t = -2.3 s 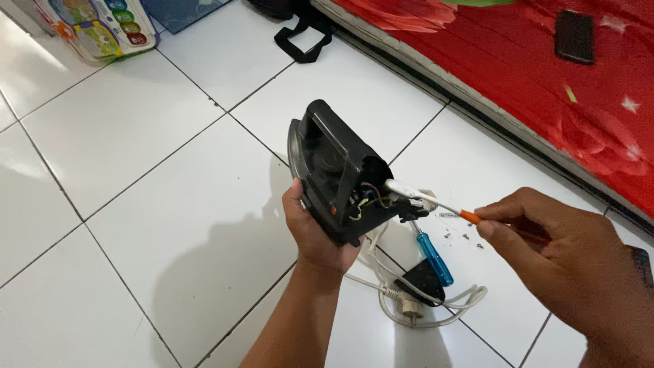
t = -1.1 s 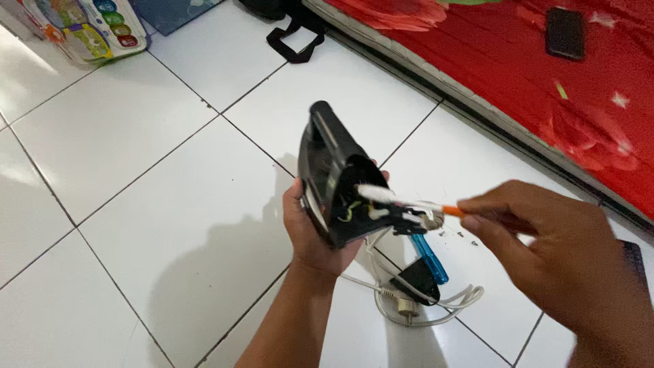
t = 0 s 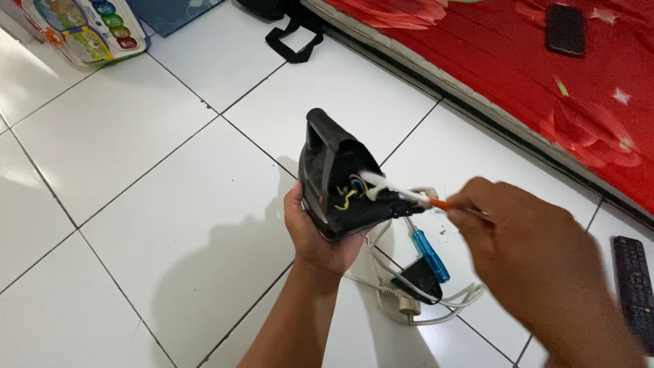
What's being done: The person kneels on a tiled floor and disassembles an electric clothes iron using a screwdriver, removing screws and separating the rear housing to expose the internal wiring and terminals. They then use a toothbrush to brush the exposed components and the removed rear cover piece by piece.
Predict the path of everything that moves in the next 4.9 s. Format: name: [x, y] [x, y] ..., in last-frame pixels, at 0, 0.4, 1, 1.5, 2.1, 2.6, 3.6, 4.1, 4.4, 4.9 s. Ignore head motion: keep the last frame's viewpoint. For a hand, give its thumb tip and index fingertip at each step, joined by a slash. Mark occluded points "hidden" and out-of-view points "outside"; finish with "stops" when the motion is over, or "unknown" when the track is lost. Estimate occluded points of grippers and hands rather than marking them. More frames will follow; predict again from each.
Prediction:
black clothes iron: [339, 179] [330, 176] [330, 176] [328, 181] [327, 180] [326, 178] [328, 179] [329, 178] stops
white and orange toothbrush: [427, 200] [440, 248] [443, 214] [468, 208] [451, 210] [427, 250] [421, 259] [444, 207] [439, 204] [435, 206]
small black plastic cord clamp: [407, 208] [401, 213] [405, 219] [404, 225] [401, 229] [400, 231] [391, 233] [399, 247] [404, 256] [404, 256]
left hand: [302, 186]/[345, 161] [291, 181]/[344, 151] [290, 181]/[343, 143] [290, 184]/[341, 143] [289, 184]/[336, 144] [285, 182]/[335, 140] [292, 183]/[337, 144] [293, 185]/[341, 150] stops
right hand: [452, 214]/[457, 219] [465, 251]/[469, 256] [471, 232]/[471, 233] [501, 218]/[501, 212] [478, 218]/[472, 217] [397, 254]/[405, 228] [429, 239]/[428, 231] [466, 215]/[466, 214] [463, 208]/[464, 206] [460, 213]/[461, 208]

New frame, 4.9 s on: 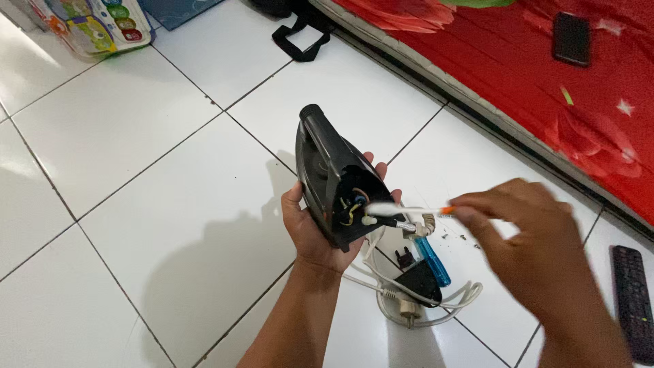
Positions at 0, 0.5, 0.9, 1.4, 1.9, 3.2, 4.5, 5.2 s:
black clothes iron: [337, 178] [345, 180] [351, 181] [349, 181] [352, 185] [333, 172] [351, 181] [373, 189]
white and orange toothbrush: [437, 211] [432, 211] [464, 197] [420, 218] [439, 235] [419, 247] [426, 212] [519, 181]
left hand: [301, 184]/[348, 152] [307, 183]/[362, 155] [315, 184]/[370, 160] [314, 183]/[371, 158] [316, 188]/[371, 168] [299, 177]/[351, 152] [312, 184]/[358, 163] [333, 187]/[384, 180]
right hand: [462, 218]/[463, 213] [458, 218]/[459, 210] [488, 205]/[500, 197] [448, 224]/[454, 225] [469, 245]/[475, 247] [440, 250]/[445, 257] [410, 233]/[420, 219] [489, 192]/[465, 215]

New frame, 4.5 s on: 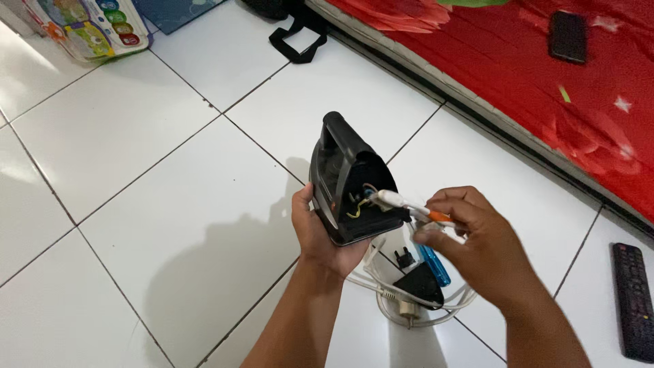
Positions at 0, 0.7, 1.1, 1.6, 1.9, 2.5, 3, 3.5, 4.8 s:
black clothes iron: [349, 182] [373, 188] [362, 193] [344, 195] [344, 198] [345, 197] [352, 201] stops
white and orange toothbrush: [425, 212] [517, 180] [481, 195] [446, 202] [437, 210] [376, 243] [343, 263] [348, 247] [432, 231]
white power cord with plug: [399, 296] [393, 292] [388, 290] [385, 290] [385, 292] [364, 283] [388, 269] [385, 262] [376, 284]
left hand: [311, 185]/[357, 164] [332, 188]/[382, 180] [324, 190]/[366, 185] [322, 202]/[352, 194] [323, 207]/[344, 199] [332, 205]/[324, 198] [331, 211]/[324, 201] [356, 237]/[333, 211] [345, 231]/[347, 215]
right hand: [409, 233]/[420, 219] [488, 191]/[464, 214] [453, 221]/[435, 220] [425, 228]/[413, 228] [414, 237]/[406, 235] [362, 261]/[366, 251] [345, 274]/[355, 247] [346, 264]/[348, 260] [446, 233]/[445, 241]

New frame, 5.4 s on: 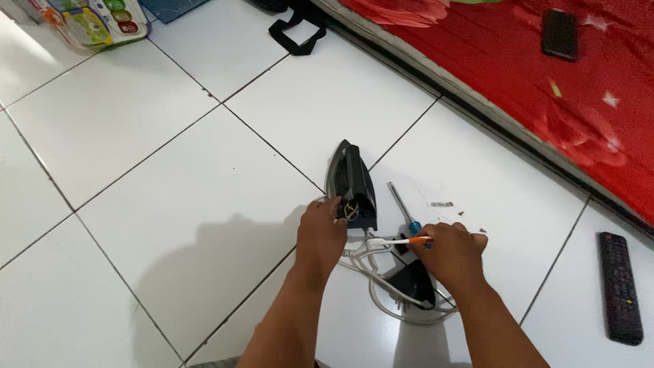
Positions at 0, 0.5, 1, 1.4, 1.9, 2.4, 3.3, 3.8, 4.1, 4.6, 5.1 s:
white and orange toothbrush: [407, 241] [393, 243] [472, 202] [504, 226] [484, 197] [446, 224] [467, 212] [454, 221] [499, 200] [472, 220] [499, 197]
small black plastic cord clamp: [403, 245] [415, 227] [427, 207] [429, 228] [402, 199] [406, 193] [418, 207] [401, 191] [408, 187] [410, 181] [415, 188]
white power cord with plug: [370, 268] [393, 280] stops
left hand: [341, 221]/[338, 199] [347, 221]/[332, 191] [340, 190]/[336, 166] [413, 227]/[420, 221] [393, 210]/[392, 195] [400, 216]/[402, 175] [406, 228]/[409, 183] [389, 204]/[393, 169] [413, 220]/[398, 164] [422, 216]/[376, 140] [420, 218]/[371, 143]
right hand: [414, 250]/[419, 250] [404, 258]/[411, 253] [433, 207]/[433, 206] [440, 231]/[434, 228] [481, 217]/[453, 226] [463, 229]/[453, 235] [494, 214]/[485, 220] [478, 228]/[467, 230] [518, 212]/[515, 214] [501, 229]/[501, 230] [524, 209]/[527, 207]

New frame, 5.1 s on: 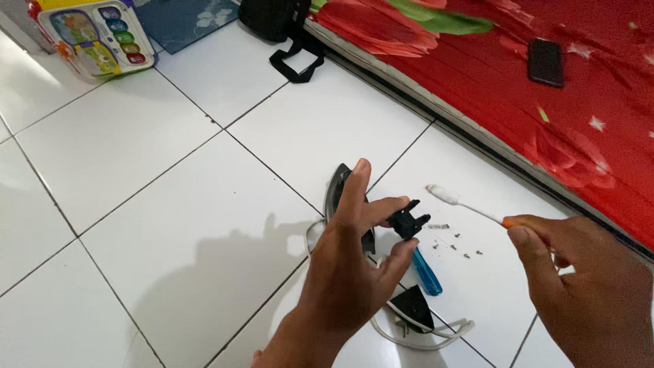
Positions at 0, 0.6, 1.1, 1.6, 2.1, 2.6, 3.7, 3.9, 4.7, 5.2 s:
white and orange toothbrush: [495, 219] [499, 220] [493, 218] [490, 214] [473, 223] [472, 225] [487, 214] [471, 226] [499, 230] [480, 240]
small black plastic cord clamp: [408, 221] [419, 223] [401, 207] [408, 208] [406, 204] [399, 204] [406, 215] [409, 210] [424, 239] [412, 232]
left hand: [416, 242]/[367, 173] [423, 245]/[346, 158] [393, 224]/[351, 169] [405, 228]/[363, 180] [397, 219]/[363, 182] [377, 206]/[405, 197] [386, 210]/[405, 214] [389, 209]/[405, 212] [441, 262]/[439, 218] [432, 263]/[400, 171]
right hand: [519, 231]/[521, 229] [518, 225]/[516, 228] [512, 226]/[512, 225] [516, 224]/[515, 224] [495, 226]/[495, 225] [496, 225]/[495, 229] [504, 222]/[513, 218] [491, 233]/[497, 230] [520, 233]/[523, 234] [501, 245]/[505, 244]

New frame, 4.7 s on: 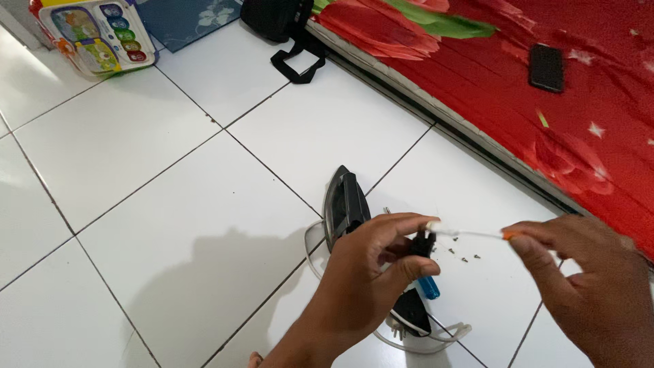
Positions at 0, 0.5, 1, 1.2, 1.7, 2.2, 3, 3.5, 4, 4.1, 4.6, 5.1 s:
white and orange toothbrush: [497, 235] [477, 244] [483, 256] [465, 253] [527, 241] [495, 235] [516, 221] [457, 231] [471, 242] [466, 247] [430, 245] [386, 250]
small black plastic cord clamp: [422, 243] [410, 237] [410, 236] [399, 230] [414, 239] [410, 239] [418, 240] [425, 253] [461, 259] [460, 265] [464, 273] [470, 282]
white power cord with plug: [394, 323] [394, 323] [394, 323] [394, 323] [394, 323] [394, 323] [394, 323] [394, 323] [394, 323] [394, 323] [369, 307] [357, 302]
left hand: [438, 266]/[437, 222] [429, 267]/[398, 175] [429, 264]/[383, 178] [421, 254]/[366, 171] [431, 264]/[384, 177] [425, 261]/[380, 176] [411, 236]/[416, 230] [415, 261]/[417, 239] [317, 226]/[316, 230] [334, 238]/[324, 243] [343, 257]/[330, 230] [345, 242]/[337, 229]
right hand: [517, 239]/[521, 239] [498, 250]/[502, 249] [504, 258]/[513, 252] [486, 264]/[500, 250] [540, 239]/[543, 236] [518, 244]/[522, 242] [470, 252]/[473, 246] [436, 258]/[436, 260] [459, 268]/[465, 275] [461, 274]/[467, 280] [442, 252]/[442, 256] [395, 264]/[398, 269]

